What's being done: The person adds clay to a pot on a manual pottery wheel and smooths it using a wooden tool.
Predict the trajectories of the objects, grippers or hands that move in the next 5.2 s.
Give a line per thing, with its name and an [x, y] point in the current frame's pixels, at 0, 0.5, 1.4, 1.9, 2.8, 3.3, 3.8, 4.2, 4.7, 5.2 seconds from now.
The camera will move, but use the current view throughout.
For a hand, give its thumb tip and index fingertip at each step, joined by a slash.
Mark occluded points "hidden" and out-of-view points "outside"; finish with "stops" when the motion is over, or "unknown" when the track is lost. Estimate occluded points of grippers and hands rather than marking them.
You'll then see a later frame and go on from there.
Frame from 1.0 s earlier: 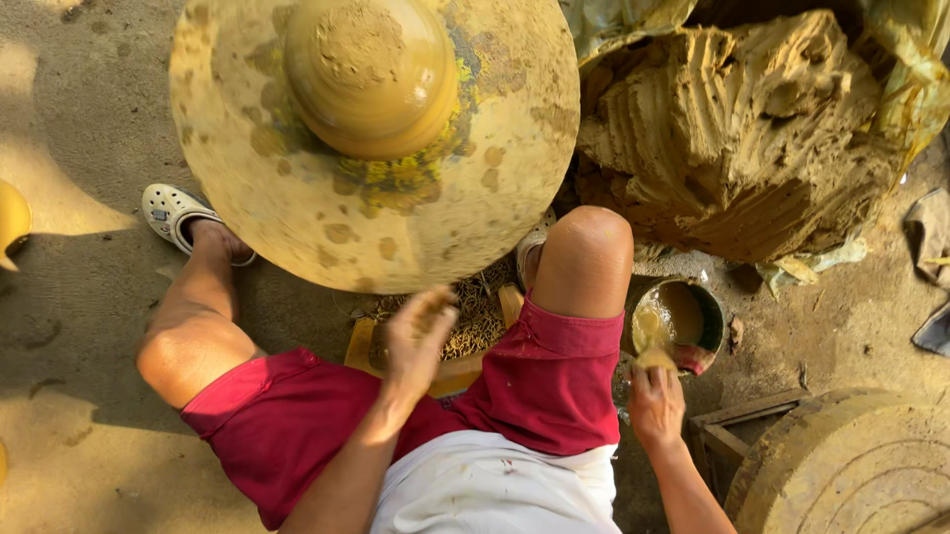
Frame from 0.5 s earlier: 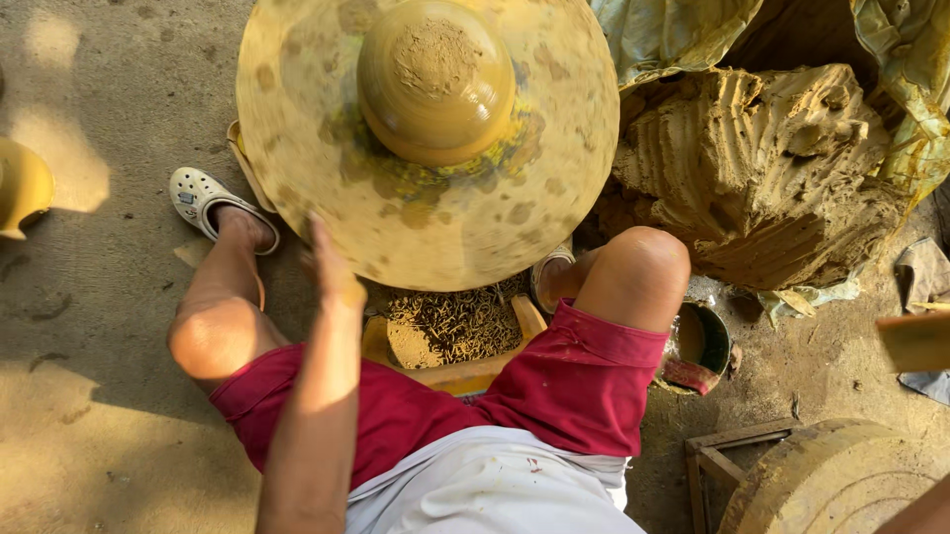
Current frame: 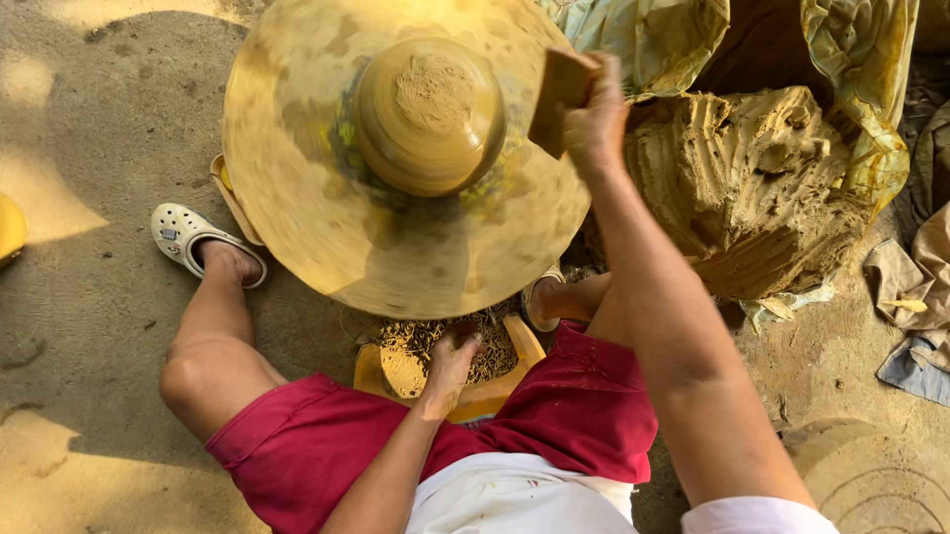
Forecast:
flat wooden smoothing tool: [561, 101] [517, 94] [504, 99] [498, 90] [482, 86] [474, 76] [464, 79] [458, 80] [450, 85] [439, 87]
left hand: [479, 337]/[483, 333] [484, 338]/[484, 335] [493, 353]/[500, 340] [376, 278]/[365, 278] [510, 352]/[504, 339] [508, 353]/[502, 340] [509, 353]/[503, 339] [450, 314]/[454, 307] [510, 349]/[507, 339] [512, 357]/[506, 345]
right hand: [570, 113]/[574, 64] [520, 105]/[513, 83] [510, 108]/[502, 88] [508, 109]/[502, 80] [499, 96]/[488, 77] [491, 88]/[481, 69] [483, 92]/[474, 72] [475, 90]/[475, 76] [465, 90]/[461, 74] [454, 97]/[453, 84]

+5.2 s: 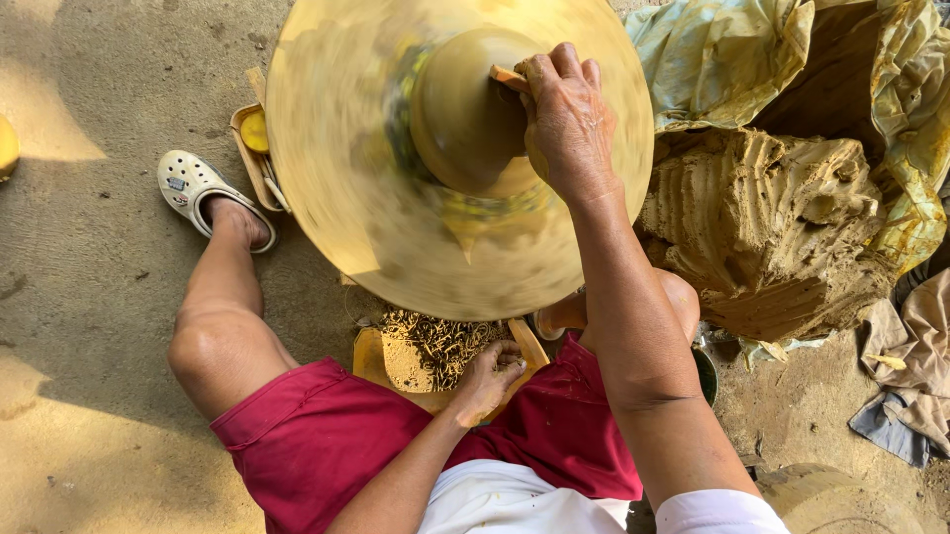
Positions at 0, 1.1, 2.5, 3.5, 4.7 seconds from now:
rounded clay pot: [484, 111] [491, 111] [484, 102] [471, 99] [472, 93]
flat wooden smoothing tool: [509, 79] [561, 63] [533, 100] [528, 110] [550, 116]
left hand: [524, 365]/[517, 351] [524, 365]/[518, 350] [359, 155]/[311, 123] [517, 366]/[508, 348] [515, 369]/[507, 351]
right hand: [523, 92]/[525, 77] [574, 76]/[563, 40] [546, 124]/[539, 81] [539, 132]/[532, 89] [553, 142]/[559, 101]

